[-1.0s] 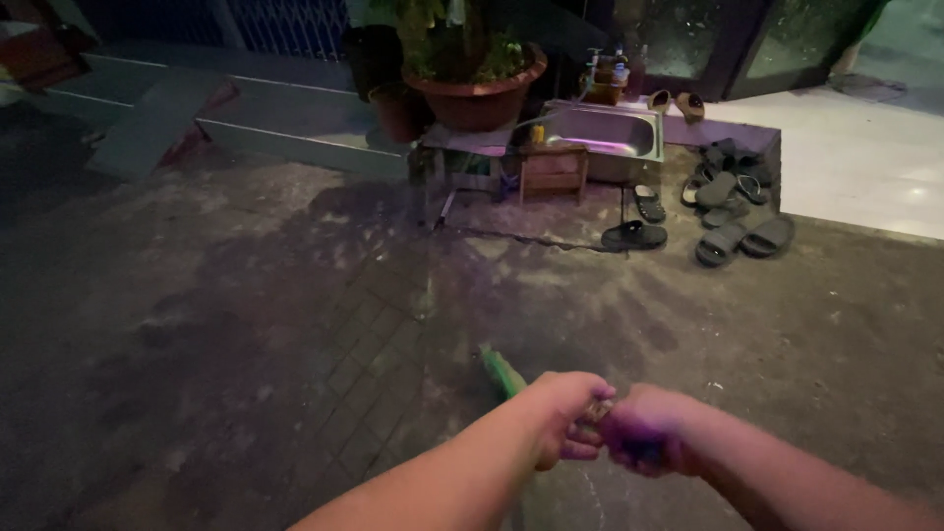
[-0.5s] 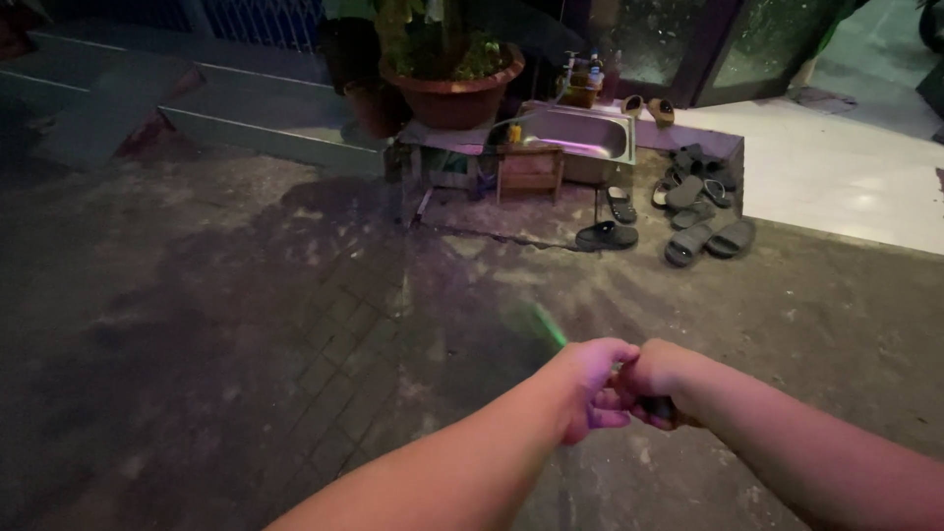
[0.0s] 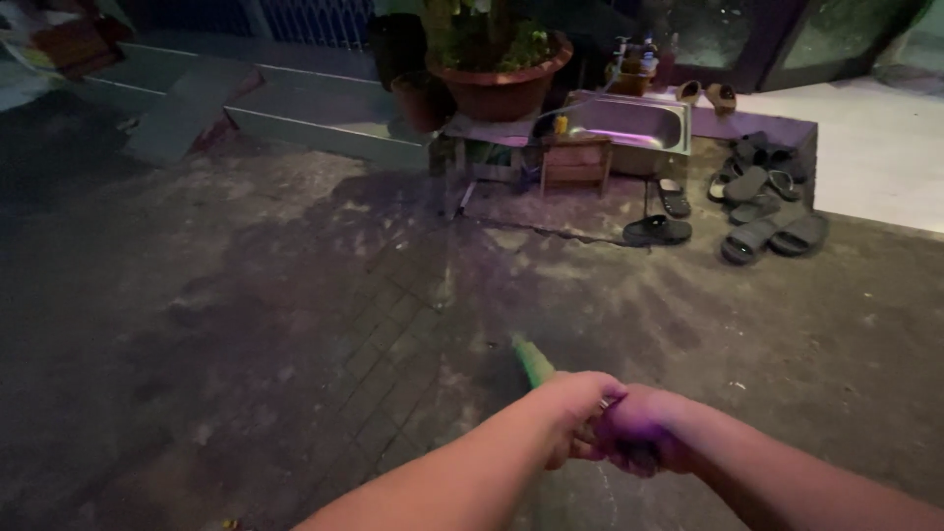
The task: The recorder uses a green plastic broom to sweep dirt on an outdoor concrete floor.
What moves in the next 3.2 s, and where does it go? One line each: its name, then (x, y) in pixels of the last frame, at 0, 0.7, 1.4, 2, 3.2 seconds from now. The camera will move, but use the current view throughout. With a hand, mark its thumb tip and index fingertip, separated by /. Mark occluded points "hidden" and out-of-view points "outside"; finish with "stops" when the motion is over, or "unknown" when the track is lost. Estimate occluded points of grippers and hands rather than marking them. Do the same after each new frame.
green plastic broom: (537, 367) (528, 356) (478, 376) (536, 356) (545, 333)
left hand: (621, 388)/(621, 405) (617, 363)/(620, 382) (586, 343)/(570, 368) (614, 359)/(624, 394) (630, 316)/(638, 354)
right hand: (600, 444)/(602, 441) (612, 413)/(613, 416) (604, 420)/(600, 421) (611, 421)/(613, 426) (612, 375)/(614, 378)

